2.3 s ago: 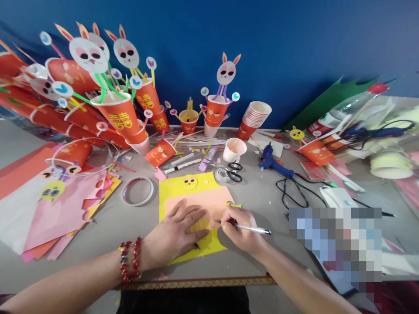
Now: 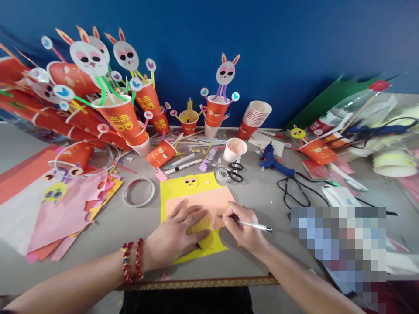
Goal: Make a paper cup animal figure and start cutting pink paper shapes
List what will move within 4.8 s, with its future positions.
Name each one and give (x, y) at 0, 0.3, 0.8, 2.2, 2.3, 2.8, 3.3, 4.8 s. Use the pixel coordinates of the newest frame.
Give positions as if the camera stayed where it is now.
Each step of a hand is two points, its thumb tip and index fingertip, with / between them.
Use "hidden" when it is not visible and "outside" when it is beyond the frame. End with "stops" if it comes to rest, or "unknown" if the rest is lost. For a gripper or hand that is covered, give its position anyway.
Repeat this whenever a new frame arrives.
right hand: (227, 215)/(230, 224) (226, 216)/(230, 223) (228, 216)/(231, 225) (229, 223)/(238, 231) (229, 223)/(237, 231) (229, 223)/(237, 232) (228, 224)/(235, 232) (230, 216)/(232, 221)

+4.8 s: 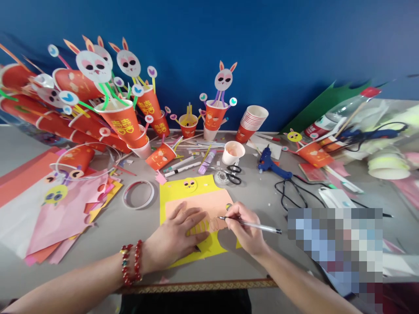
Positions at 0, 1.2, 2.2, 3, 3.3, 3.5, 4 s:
right hand: (228, 218)/(231, 223) (226, 218)/(230, 227) (225, 218)/(229, 226) (227, 217)/(231, 226) (227, 215)/(231, 225) (227, 215)/(230, 223) (227, 211)/(226, 212)

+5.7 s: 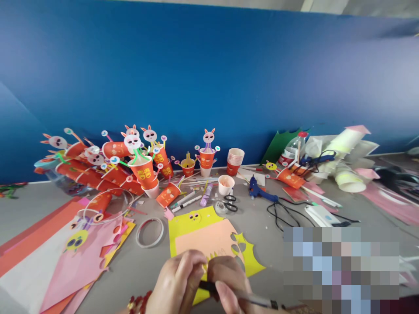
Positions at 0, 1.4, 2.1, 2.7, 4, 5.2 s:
clear pen with black ends: (241, 296) (234, 208) stops
white marker with teal end: (186, 198) (197, 194) (234, 240) (241, 239) (238, 251) (239, 250)
teal marker cap: hidden hidden (213, 252) (215, 280) stops
left hand: (199, 266)/(208, 262) (183, 207)/(185, 193) (217, 257)/(209, 257) (216, 284)/(219, 274) (217, 283)/(215, 279) (217, 284)/(214, 278)
right hand: (215, 290)/(215, 301) (225, 231)/(221, 226) (211, 246)/(218, 254) (223, 244)/(228, 247) (223, 247)/(228, 256) (223, 246)/(229, 254)

